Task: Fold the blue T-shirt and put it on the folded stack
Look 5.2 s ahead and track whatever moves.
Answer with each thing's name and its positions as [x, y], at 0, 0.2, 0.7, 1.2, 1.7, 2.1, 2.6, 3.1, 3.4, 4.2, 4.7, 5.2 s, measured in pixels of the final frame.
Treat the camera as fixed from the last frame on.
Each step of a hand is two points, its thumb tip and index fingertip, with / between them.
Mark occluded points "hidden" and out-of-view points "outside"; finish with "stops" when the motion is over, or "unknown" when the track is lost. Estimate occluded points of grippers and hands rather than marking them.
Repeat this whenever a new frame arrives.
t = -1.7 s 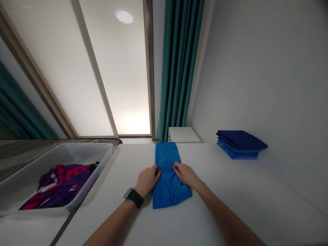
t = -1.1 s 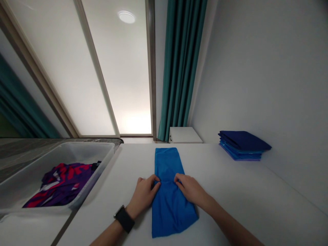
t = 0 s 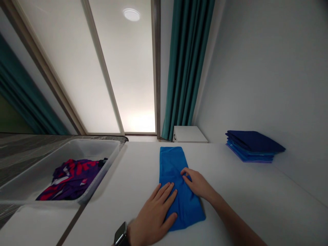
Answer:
blue marathon T-shirt: [176, 183] [178, 183] [178, 184] [178, 184] [178, 183] [176, 180] [180, 185] [179, 198] stops
left hand: [175, 215]/[180, 191] [175, 214]/[180, 191] [174, 212]/[180, 191] [174, 213]/[179, 191] [174, 213]/[179, 190] [174, 213]/[179, 191] [175, 212]/[180, 191] [194, 181]/[194, 180] [195, 187]/[193, 185] [193, 182]/[191, 183] stops
right hand: [184, 176]/[180, 175] [191, 174]/[188, 170] [197, 203]/[193, 189] [198, 208]/[193, 190] [193, 186]/[187, 176] [184, 199]/[177, 186] [203, 196]/[195, 187] [205, 205]/[198, 196] [205, 210]/[197, 201] [208, 219]/[206, 219] [203, 219]/[206, 228] [202, 220]/[206, 227]

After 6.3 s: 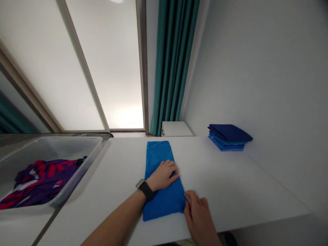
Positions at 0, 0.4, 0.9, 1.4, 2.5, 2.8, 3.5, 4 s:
blue marathon T-shirt: [164, 191] [165, 194] [161, 172] [162, 179] [161, 177] [161, 178] [161, 169] [160, 177]
left hand: [179, 176]/[176, 176] [180, 176]/[178, 175] [183, 201]/[183, 182] [144, 171]/[147, 169] [148, 169]/[149, 171] [150, 172]/[154, 169] [166, 204]/[169, 177] [157, 184]/[157, 166]
right hand: [189, 203]/[184, 200] [192, 208]/[189, 208] [194, 214]/[187, 212] [182, 177]/[176, 177] [173, 166]/[171, 168] [172, 167]/[170, 169] [168, 182]/[163, 171] [163, 187]/[164, 171]

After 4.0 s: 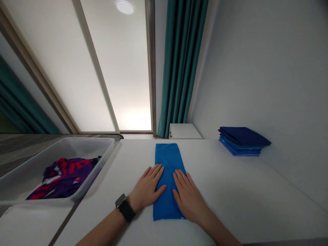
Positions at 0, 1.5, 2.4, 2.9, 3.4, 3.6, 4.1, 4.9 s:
left hand: [166, 186]/[166, 168] [157, 150]/[158, 149] [160, 218]/[168, 211] [160, 208]/[165, 206] [154, 205]/[164, 188] [156, 203]/[162, 197] [155, 184]/[155, 170] [157, 156]/[157, 158]
right hand: [172, 189]/[173, 173] [171, 189]/[172, 173] [185, 220]/[181, 217] [180, 208]/[172, 203] [183, 208]/[179, 210] [180, 191]/[179, 196] [167, 158]/[168, 160] [168, 156]/[169, 158]

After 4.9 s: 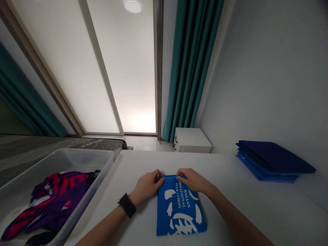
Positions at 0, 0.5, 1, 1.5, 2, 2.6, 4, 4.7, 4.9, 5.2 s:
blue marathon T-shirt: [179, 205] [179, 205] [179, 205] [179, 205] [179, 204] [178, 201] [178, 200] [172, 199] stops
left hand: [164, 178]/[162, 178] [164, 178]/[161, 181] [165, 179]/[161, 181] [165, 177]/[161, 180] [165, 175]/[165, 177] [163, 173]/[166, 176] [173, 170]/[173, 175] [172, 168]/[174, 172] [171, 168]/[174, 171] [175, 174]/[178, 166]
right hand: [177, 178]/[177, 180] [177, 173]/[180, 179] [177, 173]/[180, 179] [177, 172]/[180, 177] [177, 171]/[179, 177] [177, 171]/[179, 177] [182, 167]/[179, 167] [174, 187]/[174, 174] [172, 194]/[174, 176] [173, 194]/[174, 176]

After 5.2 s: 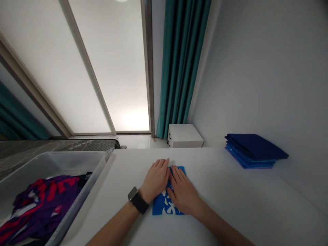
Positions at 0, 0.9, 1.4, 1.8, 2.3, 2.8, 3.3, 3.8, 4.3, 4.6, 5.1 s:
blue marathon T-shirt: [167, 195] [169, 193] [172, 191] [173, 191] [170, 195] [171, 199] [169, 200] [168, 201] [172, 199] [171, 200] [168, 202]
left hand: [169, 170]/[171, 162] [166, 188]/[169, 172] [168, 187]/[168, 172] [162, 175]/[166, 170] [157, 180]/[160, 176] [152, 221]/[156, 206] [163, 197]/[163, 178] [167, 209]/[166, 184] [141, 179]/[146, 176] [150, 177]/[154, 179] [150, 177]/[150, 182]
right hand: [167, 188]/[168, 171] [170, 185]/[169, 171] [173, 181]/[174, 168] [183, 173]/[180, 163] [189, 200]/[184, 200] [186, 188]/[181, 183] [170, 193]/[169, 176] [169, 195]/[169, 176] [183, 180]/[181, 169] [181, 184]/[178, 171] [172, 193]/[171, 176]

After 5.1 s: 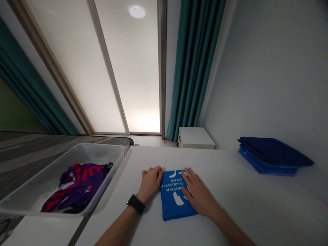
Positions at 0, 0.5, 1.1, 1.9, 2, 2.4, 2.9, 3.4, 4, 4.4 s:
blue marathon T-shirt: [178, 194] [175, 193] [177, 191] [179, 191] [179, 191] [182, 191] [181, 191] [181, 191] [179, 191] [184, 186]
left hand: [162, 170]/[162, 175] [167, 177]/[169, 170] [184, 204]/[179, 176] [156, 175]/[158, 163] [161, 181]/[163, 166] [174, 200]/[178, 179] [174, 201]/[179, 181] [175, 201]/[179, 181] [179, 172]/[179, 165] [180, 167]/[175, 173]
right hand: [182, 187]/[181, 172] [180, 186]/[181, 172] [180, 190]/[177, 175] [201, 175]/[198, 167] [199, 175]/[196, 168] [193, 178]/[189, 169] [193, 178]/[188, 170] [183, 170]/[185, 171] [181, 172]/[183, 172] [186, 165]/[188, 165]

